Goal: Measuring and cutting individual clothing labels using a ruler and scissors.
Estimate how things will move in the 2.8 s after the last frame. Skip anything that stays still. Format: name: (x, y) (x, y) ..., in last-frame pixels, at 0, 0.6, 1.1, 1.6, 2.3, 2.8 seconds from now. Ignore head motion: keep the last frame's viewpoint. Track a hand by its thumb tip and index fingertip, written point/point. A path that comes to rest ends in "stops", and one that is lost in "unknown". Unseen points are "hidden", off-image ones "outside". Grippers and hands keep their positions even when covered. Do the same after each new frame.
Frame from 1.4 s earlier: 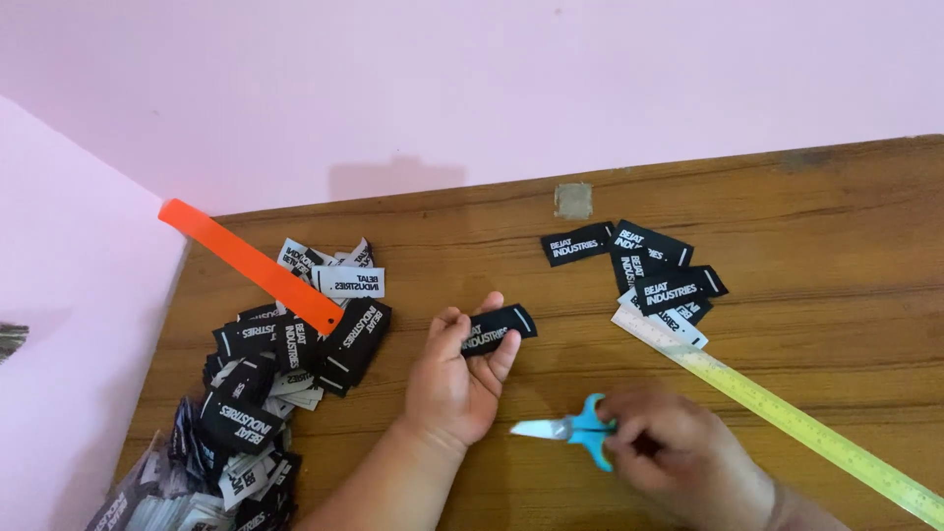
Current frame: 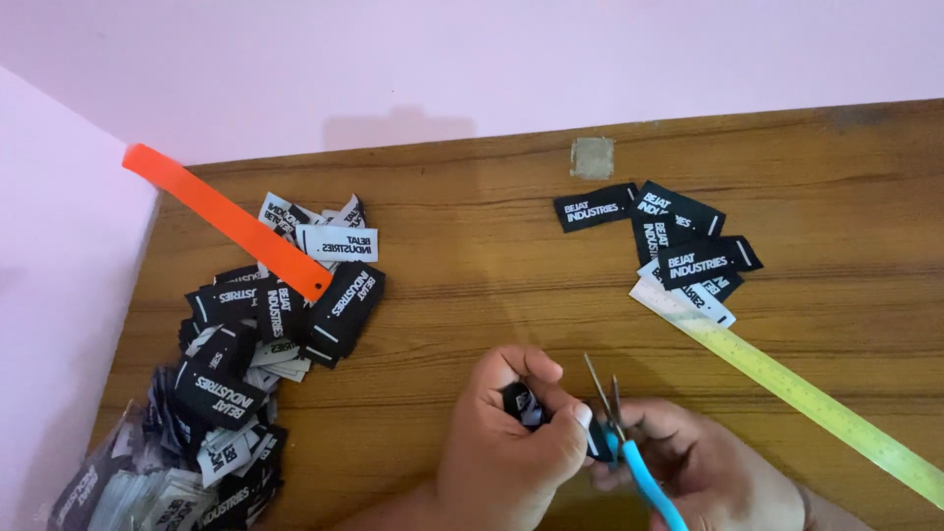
blue-handled scissors: (625, 447) (608, 462) (609, 465) (611, 462) (612, 468) (650, 416)
left hand: (578, 410)/(554, 378) (569, 415)/(546, 389) (566, 416)/(548, 396) (574, 420)/(554, 400) stops
right hand: (648, 524)/(599, 425) (613, 523)/(568, 464) (610, 525)/(572, 481) (611, 526)/(579, 484) (592, 520)/(575, 498) (645, 498)/(618, 410)

